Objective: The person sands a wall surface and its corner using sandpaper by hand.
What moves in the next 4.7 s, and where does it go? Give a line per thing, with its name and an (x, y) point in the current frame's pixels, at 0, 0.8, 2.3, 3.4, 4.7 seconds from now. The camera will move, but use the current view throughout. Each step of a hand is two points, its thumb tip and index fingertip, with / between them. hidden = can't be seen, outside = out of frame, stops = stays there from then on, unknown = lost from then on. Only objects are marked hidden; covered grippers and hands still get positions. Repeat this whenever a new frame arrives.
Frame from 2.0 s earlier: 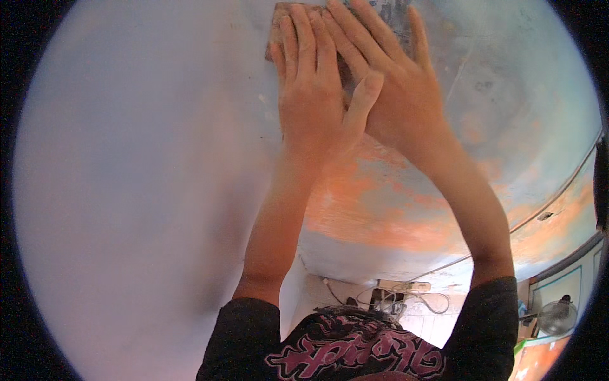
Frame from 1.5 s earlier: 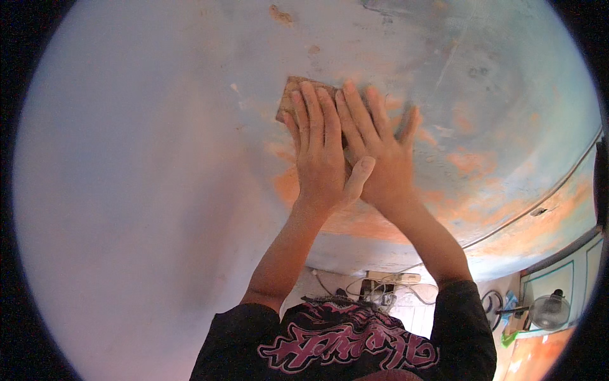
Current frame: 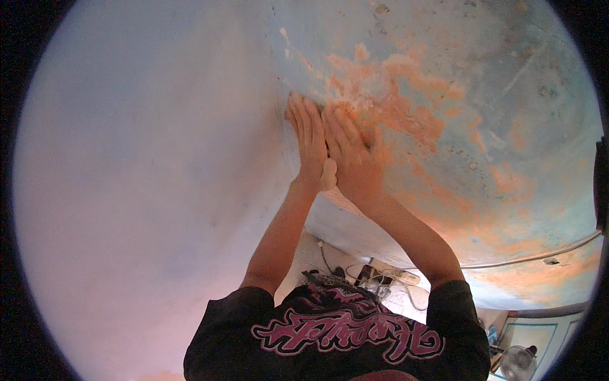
brown sandpaper sheet: (324, 122) (361, 175) (469, 163) (486, 169) (490, 163)
left hand: (337, 148)/(305, 106) (371, 194)/(356, 154) (475, 122)/(487, 87) (479, 181)/(481, 175) (475, 148)/(452, 80)
right hand: (334, 157)/(327, 128) (365, 200)/(367, 176) (484, 158)/(504, 138) (501, 161)/(526, 150) (494, 162)/(546, 174)

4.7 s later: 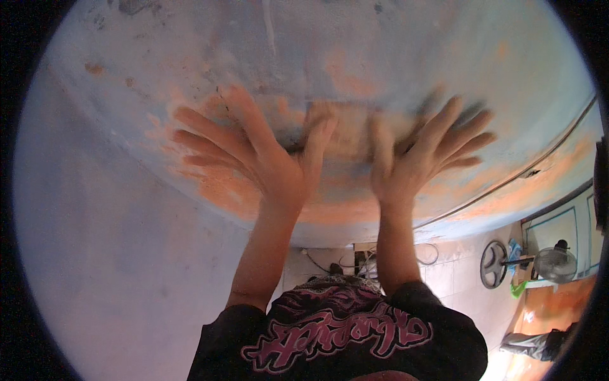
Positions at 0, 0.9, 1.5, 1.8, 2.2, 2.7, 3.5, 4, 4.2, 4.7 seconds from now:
brown sandpaper sheet: (354, 130) (371, 83) (357, 149) (374, 110) (400, 103) (423, 126) (441, 123) (458, 110) (481, 101) (452, 125)
left hand: (335, 121)/(230, 85) (330, 86)/(162, 69) (331, 137)/(260, 98) (346, 110)/(275, 56) (369, 94)/(300, 10) (398, 108)/(388, 31) (435, 101)/(454, 25) (453, 102)/(462, 21) (484, 101)/(496, 29) (456, 106)/(482, 75)
right hand: (374, 121)/(455, 95) (388, 78)/(525, 77) (366, 139)/(454, 115) (391, 109)/(487, 87) (423, 106)/(507, 102) (440, 117)/(509, 117) (447, 125)/(509, 124) (460, 114)/(526, 115) (482, 117)/(535, 127) (451, 135)/(500, 128)

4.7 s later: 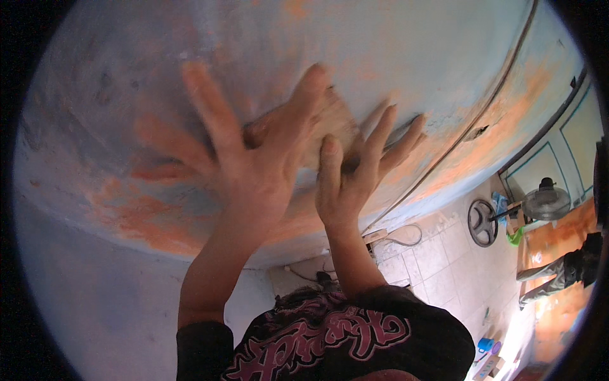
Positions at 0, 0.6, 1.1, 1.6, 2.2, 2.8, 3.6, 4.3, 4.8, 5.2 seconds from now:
brown sandpaper sheet: (325, 124) (397, 59) (438, 80) (426, 69) (372, 167) (358, 144) (334, 80) (340, 127) (380, 37) (373, 41)
left hand: (316, 104)/(324, 57) (366, 58)/(403, 16) (393, 55)/(437, 12) (410, 70)/(431, 17) (342, 172)/(329, 163) (328, 174)/(327, 144) (332, 97)/(346, 45) (319, 159)/(321, 124) (320, 63)/(309, 40) (308, 69)/(286, 71)
right hand: (343, 130)/(402, 101) (399, 78)/(460, 63) (426, 73)/(479, 60) (414, 83)/(454, 64) (390, 177)/(399, 161) (356, 201)/(360, 110) (355, 81)/(373, 27) (362, 141)/(353, 105) (397, 42)/(427, 30) (400, 51)/(426, 43)

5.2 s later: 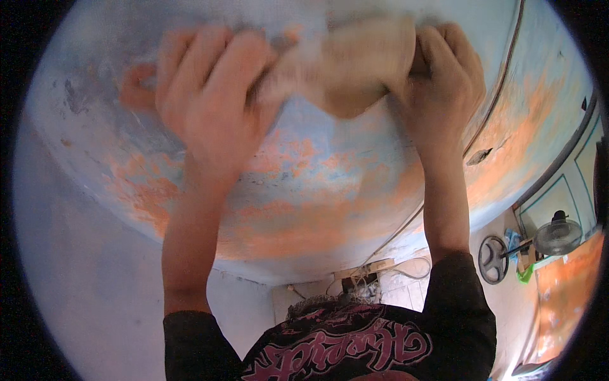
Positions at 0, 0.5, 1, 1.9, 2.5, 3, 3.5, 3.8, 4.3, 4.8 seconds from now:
brown sandpaper sheet: (347, 65) (349, 97) (361, 129) (323, 142) (314, 53) (333, 104) (349, 146) (350, 88) (347, 168) (332, 200)
left hand: (285, 92)/(265, 94) (295, 72)/(275, 68) (346, 96)/(341, 76) (338, 73)/(353, 58) outside (323, 78)/(315, 80) (306, 124)/(301, 157) (297, 89)/(295, 131) (312, 151)/(307, 182) (294, 185)/(286, 200)
right hand: (382, 75)/(406, 64) (373, 112)/(405, 103) (364, 139)/(401, 139) (340, 147)/(317, 122) (324, 107)/(327, 89) (353, 146)/(359, 134) (377, 136)/(399, 136) (389, 89)/(405, 93) (395, 141)/(400, 152) (380, 173)/(381, 179)

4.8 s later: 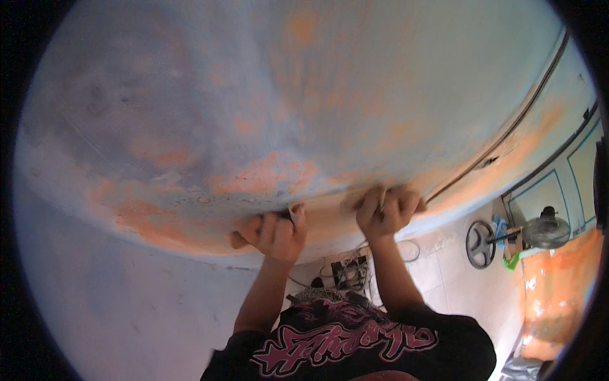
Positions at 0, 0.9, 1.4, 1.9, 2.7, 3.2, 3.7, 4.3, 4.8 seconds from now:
brown sandpaper sheet: (331, 211) (331, 184) (342, 171) (334, 186) (343, 178) (356, 196) (363, 199) (376, 119) (384, 157)
left hand: (287, 195)/(278, 210) (289, 187)/(279, 208) (290, 183)/(279, 212) (285, 204)/(272, 223) (312, 200)/(307, 204) (340, 212)/(336, 216) (344, 214)/(341, 219) (342, 179)/(342, 204) (351, 188)/(344, 202)
right hand: (385, 180)/(386, 186) (387, 161)/(390, 175) (393, 155)/(395, 168) (379, 168)/(380, 183) (395, 156)/(394, 172) (399, 178)/(401, 187) (401, 172)/(404, 180) (430, 107)/(436, 122) (425, 132)/(425, 151)

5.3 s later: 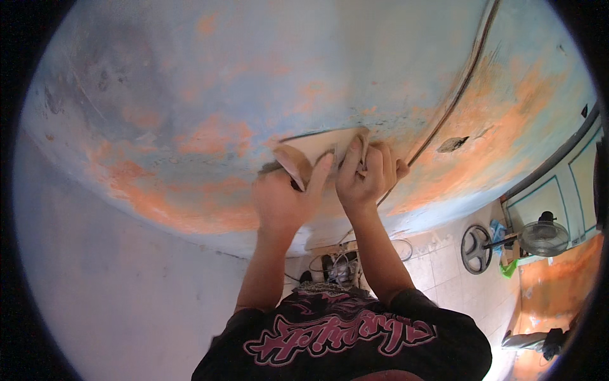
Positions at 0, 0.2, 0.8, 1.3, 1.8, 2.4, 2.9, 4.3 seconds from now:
brown sandpaper sheet: (319, 152) (315, 86) (326, 123) (312, 33) outside hidden hidden hidden
left hand: (318, 154)/(300, 168) (309, 109)/(288, 136) (296, 107)/(274, 136) (267, 9)/(246, 33) outside unknown
right hand: (361, 129)/(366, 144) (369, 76)/(375, 99) (353, 117)/(362, 138) (359, 7)/(376, 22) outside unknown

